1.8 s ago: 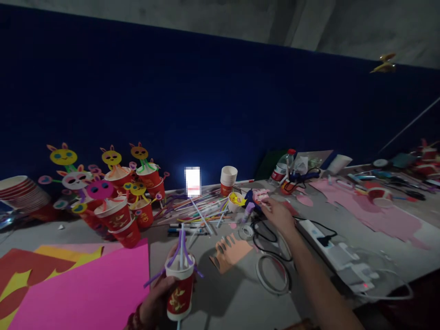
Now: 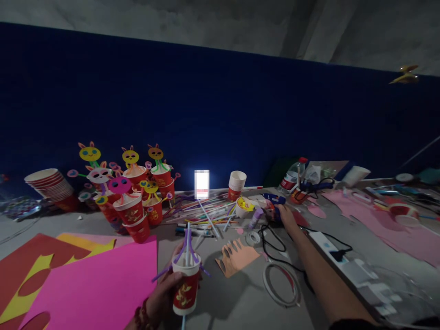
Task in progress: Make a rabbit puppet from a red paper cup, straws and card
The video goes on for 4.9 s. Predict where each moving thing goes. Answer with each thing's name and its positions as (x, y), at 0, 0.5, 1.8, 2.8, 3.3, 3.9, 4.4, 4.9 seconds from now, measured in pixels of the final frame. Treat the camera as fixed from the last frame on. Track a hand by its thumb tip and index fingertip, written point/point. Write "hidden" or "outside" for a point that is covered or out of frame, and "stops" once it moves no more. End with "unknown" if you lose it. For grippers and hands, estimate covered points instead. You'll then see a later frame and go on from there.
red paper cup with purple and white straws: (185, 285) (187, 285) (187, 282) (187, 281) (189, 286) (190, 289) (187, 293) (185, 297)
blue hot glue gun: (275, 201) (273, 201) (262, 202) (259, 204) stops
left hand: (182, 274)/(191, 247) (182, 275)/(191, 245) (184, 274)/(190, 242) (183, 276)/(187, 239) (185, 283)/(190, 248) (185, 294)/(191, 254) (181, 289)/(192, 248) (182, 291)/(197, 253)
right hand: (269, 204)/(269, 203) (271, 203)/(270, 202) (265, 208)/(267, 200) (274, 204)/(275, 197) (208, 282)/(199, 259) (206, 272)/(199, 262) (206, 284)/(202, 275) (204, 287)/(201, 281)

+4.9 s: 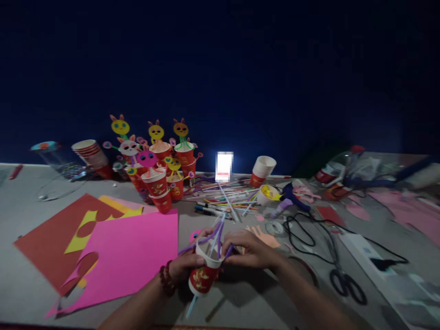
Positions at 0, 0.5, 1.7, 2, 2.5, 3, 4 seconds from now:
red paper cup with purple and white straws: (205, 269) (211, 262) (224, 266) (218, 273) (216, 281) (225, 272) (227, 272)
left hand: (203, 264)/(217, 232) (205, 256)/(217, 230) (206, 237)/(214, 231) (215, 246)/(213, 239) (215, 248)/(209, 244) (205, 259)/(213, 246) (212, 254)/(216, 241)
right hand: (225, 265)/(221, 258) (229, 256)/(227, 253) (240, 252)/(238, 251) (232, 262)/(229, 260) (232, 260)/(229, 261) (240, 248)/(239, 250) (240, 251)/(236, 251)

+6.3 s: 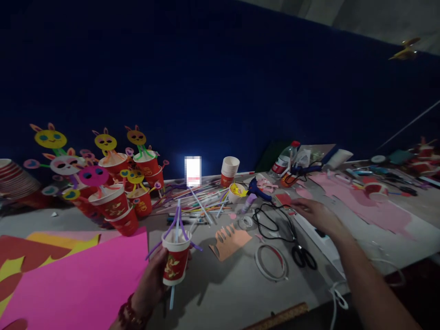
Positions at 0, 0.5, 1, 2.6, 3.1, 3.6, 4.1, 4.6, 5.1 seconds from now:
blue hot glue gun: (254, 188) (256, 183) (274, 180) (258, 184) (255, 192) stops
small pink paper cutouts: (265, 185) (265, 185) (265, 185) (265, 185) (265, 185) (265, 185) (253, 175) hidden hidden
right hand: (293, 205)/(290, 204) (257, 186)/(259, 182) (273, 182)/(268, 182) (254, 184)/(253, 187) (255, 194)/(258, 198) (267, 183)/(271, 180) (261, 176)/(256, 172) (231, 195)/(234, 195) (232, 198)/(234, 197)

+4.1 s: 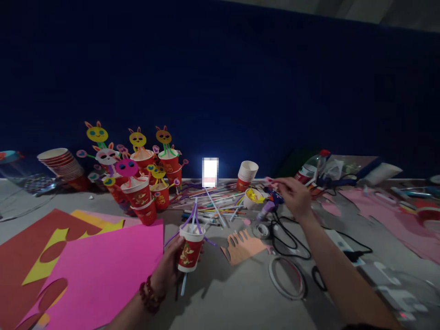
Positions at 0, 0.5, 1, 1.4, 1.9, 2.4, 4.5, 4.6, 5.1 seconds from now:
red paper cup with purple and white straws: (191, 248) (189, 250) (189, 253) (192, 256) (199, 270) (205, 267) (203, 272) stops
short paper cup holding yellow cutouts: (254, 198) (254, 204) (251, 201) (245, 199) stops
left hand: (186, 237)/(195, 237) (184, 238)/(193, 237) (183, 239)/(194, 239) (188, 248)/(196, 240) (193, 264)/(203, 242) (205, 271)/(208, 241) (193, 246)/(201, 243) (192, 247)/(199, 245) (191, 245)/(193, 247)
right hand: (283, 184)/(276, 180) (247, 201)/(251, 201) (248, 204)/(250, 203) (243, 197)/(248, 195) (208, 239)/(203, 231) (205, 233)/(208, 235) (205, 249)/(206, 242) (204, 248)/(207, 241) (202, 251)/(204, 240)

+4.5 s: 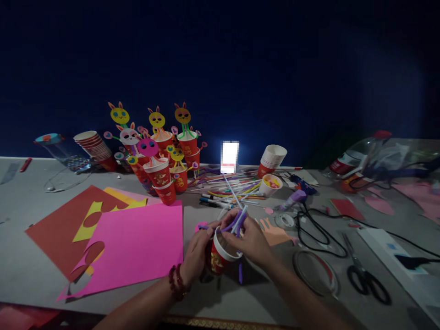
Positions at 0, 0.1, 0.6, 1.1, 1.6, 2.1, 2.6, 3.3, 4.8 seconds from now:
red paper cup with purple and white straws: (223, 253) (222, 254) (220, 254) (222, 253) (221, 252) (221, 253) (221, 255) (226, 263) (216, 255)
left hand: (212, 227)/(221, 225) (212, 227)/(218, 227) (210, 226)/(213, 228) (213, 225)/(216, 225) (213, 225)/(215, 225) (211, 225)/(216, 225) (212, 227)/(214, 227) (216, 234)/(217, 234) (201, 221)/(208, 215)
right hand: (225, 231)/(226, 225) (225, 230)/(228, 223) (222, 233)/(224, 222) (223, 234)/(223, 225) (223, 233)/(224, 225) (222, 234)/(222, 230) (223, 239)/(221, 233) (224, 236)/(223, 210) (239, 247)/(233, 241)

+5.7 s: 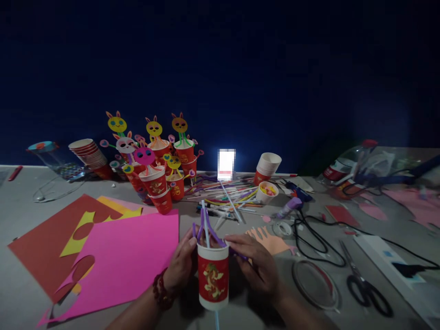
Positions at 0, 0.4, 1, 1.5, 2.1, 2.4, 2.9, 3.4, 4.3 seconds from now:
red paper cup with purple and white straws: (213, 275) (208, 276) (217, 295) (220, 293) (227, 280) (228, 282) (227, 284) (221, 288) (223, 291)
left hand: (195, 235)/(203, 231) (194, 234)/(201, 235) (203, 252)/(208, 255) (210, 257)/(216, 258) (215, 250)/(219, 247) (216, 252)/(219, 247) (215, 252)/(216, 250) (216, 236)/(216, 233) (215, 236)/(214, 233)
right hand: (239, 258)/(230, 246) (243, 257)/(233, 253) (238, 259)/(233, 256) (242, 267)/(233, 265) (236, 249)/(237, 253) (235, 246)/(234, 252) (236, 250)/(235, 256) (225, 253)/(231, 262) (226, 250)/(229, 259)

